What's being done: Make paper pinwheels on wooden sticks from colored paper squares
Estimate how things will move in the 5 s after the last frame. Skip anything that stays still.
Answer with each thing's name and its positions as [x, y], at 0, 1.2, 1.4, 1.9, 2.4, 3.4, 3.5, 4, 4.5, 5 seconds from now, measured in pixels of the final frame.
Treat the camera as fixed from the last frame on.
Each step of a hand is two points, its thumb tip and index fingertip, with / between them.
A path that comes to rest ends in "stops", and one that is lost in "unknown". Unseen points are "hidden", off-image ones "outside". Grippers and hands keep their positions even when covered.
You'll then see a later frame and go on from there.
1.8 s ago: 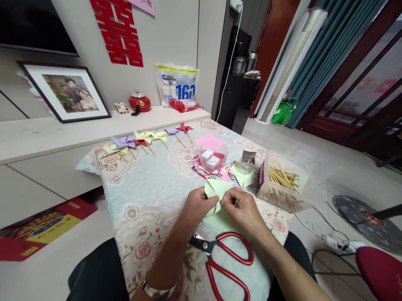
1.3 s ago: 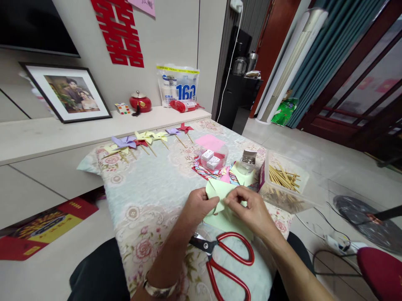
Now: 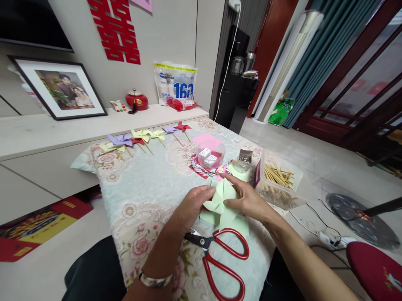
left hand: [217, 189]/[221, 197] [218, 192]/[218, 185] [218, 193]/[219, 186] [218, 195]/[221, 189] [221, 197]/[223, 192] [220, 202]/[223, 196] stops
right hand: [227, 202]/[218, 174] [236, 186]/[235, 180] [230, 199]/[225, 200] [227, 206]/[220, 208] [222, 205]/[225, 210] stops

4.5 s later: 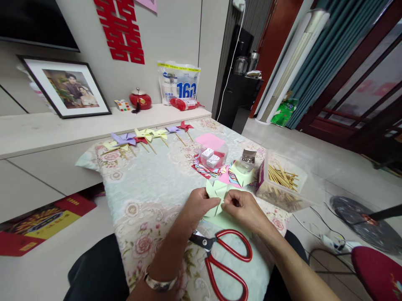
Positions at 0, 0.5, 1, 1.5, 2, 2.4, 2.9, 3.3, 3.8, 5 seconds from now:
left hand: [223, 202]/[225, 197] [224, 202]/[225, 198] [223, 202]/[224, 199] [229, 215]/[230, 209] [226, 214]/[228, 209] [224, 201]/[227, 201] [225, 196]/[227, 184] [222, 194]/[225, 186] [221, 195]/[224, 187] [222, 197]/[224, 190]
right hand: [226, 205]/[229, 210] [227, 206]/[229, 210] [225, 205]/[228, 210] [229, 213]/[219, 180] [230, 211]/[213, 182] [229, 207]/[218, 176] [222, 194]/[227, 168] [220, 195]/[218, 178] [229, 188]/[231, 182] [224, 195]/[224, 179]

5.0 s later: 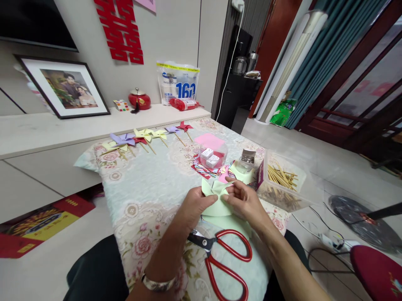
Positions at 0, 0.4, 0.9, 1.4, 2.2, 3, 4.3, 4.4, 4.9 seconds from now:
right hand: [223, 195]/[224, 179] [234, 201]/[229, 201] [231, 205]/[225, 200] [227, 207]/[224, 210] [226, 200]/[224, 206] stops

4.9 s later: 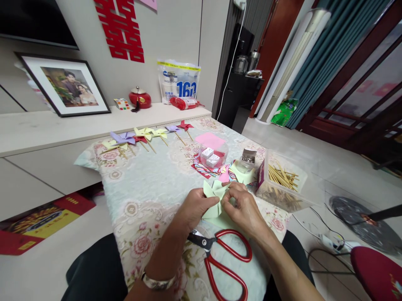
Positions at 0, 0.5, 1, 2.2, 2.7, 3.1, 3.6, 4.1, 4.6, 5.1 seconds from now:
light green paper pinwheel: [216, 195] [216, 194] [214, 192] [209, 188] stops
left hand: [225, 200]/[224, 197] [222, 200]/[223, 196] [218, 192]/[219, 188] [215, 187]/[215, 185] [214, 189]/[217, 184] [215, 189]/[218, 183] [215, 190]/[218, 184] [216, 189]/[217, 185] stops
right hand: [227, 200]/[226, 206] [225, 200]/[225, 204] [264, 169]/[262, 173] [243, 160]/[245, 155] [243, 162]/[245, 158] [244, 162]/[245, 158] [243, 161]/[245, 158] [244, 161]/[245, 158] [251, 154]/[252, 158] [245, 160]/[246, 156]

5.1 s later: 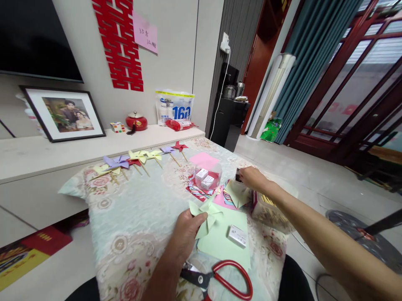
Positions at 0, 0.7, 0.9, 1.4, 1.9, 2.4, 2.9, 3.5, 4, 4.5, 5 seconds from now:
light green paper pinwheel: [207, 214] [204, 212] [203, 209] [199, 205] [203, 202] [194, 202] [199, 204] [200, 204] [199, 203] [203, 206] [208, 210]
small metal thumbtack: hidden hidden [225, 203] [208, 215] [216, 231] [226, 248] hidden hidden hidden [219, 212] [213, 214]
left hand: [211, 214]/[211, 210] [209, 212]/[208, 208] [207, 208]/[206, 205] [202, 206]/[202, 206] [202, 204]/[201, 204] [193, 203]/[192, 201] [200, 204]/[195, 208] [203, 204]/[197, 208] [201, 204]/[195, 207] [209, 205]/[208, 200] [214, 209]/[212, 201]
right hand: [238, 180]/[240, 176] [239, 180]/[236, 182] [224, 203]/[227, 208] [207, 216]/[209, 219] [209, 209]/[211, 216] [225, 221]/[225, 226] [228, 246]/[225, 251] [226, 247]/[225, 251] [226, 244]/[224, 250] [225, 215]/[223, 221] [216, 211]/[217, 218]

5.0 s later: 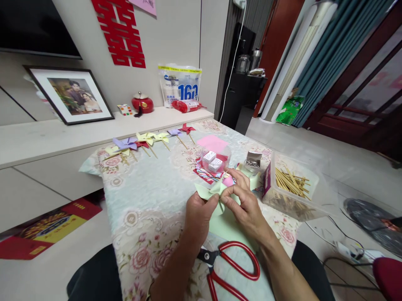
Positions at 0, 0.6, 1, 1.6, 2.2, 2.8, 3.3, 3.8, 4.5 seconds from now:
light green paper pinwheel: [214, 193] [214, 194] [215, 193] [217, 193] [218, 193] [218, 193] [219, 195] [218, 197] [223, 202]
small metal thumbtack: [220, 197] hidden hidden hidden hidden hidden hidden [221, 196] [224, 205]
left hand: [221, 192]/[219, 185] [222, 194]/[220, 189] [221, 195]/[220, 189] [222, 196]/[220, 190] [223, 197]/[220, 191] [223, 195]/[220, 188] [226, 198]/[222, 192] [226, 197]/[222, 192] [230, 205]/[230, 196]
right hand: [223, 195]/[224, 202] [224, 195]/[225, 201] [223, 194]/[225, 200] [224, 196]/[228, 194] [224, 195]/[227, 173] [223, 194]/[225, 176] [224, 193]/[226, 178] [229, 194]/[225, 189] [224, 204]/[227, 207]

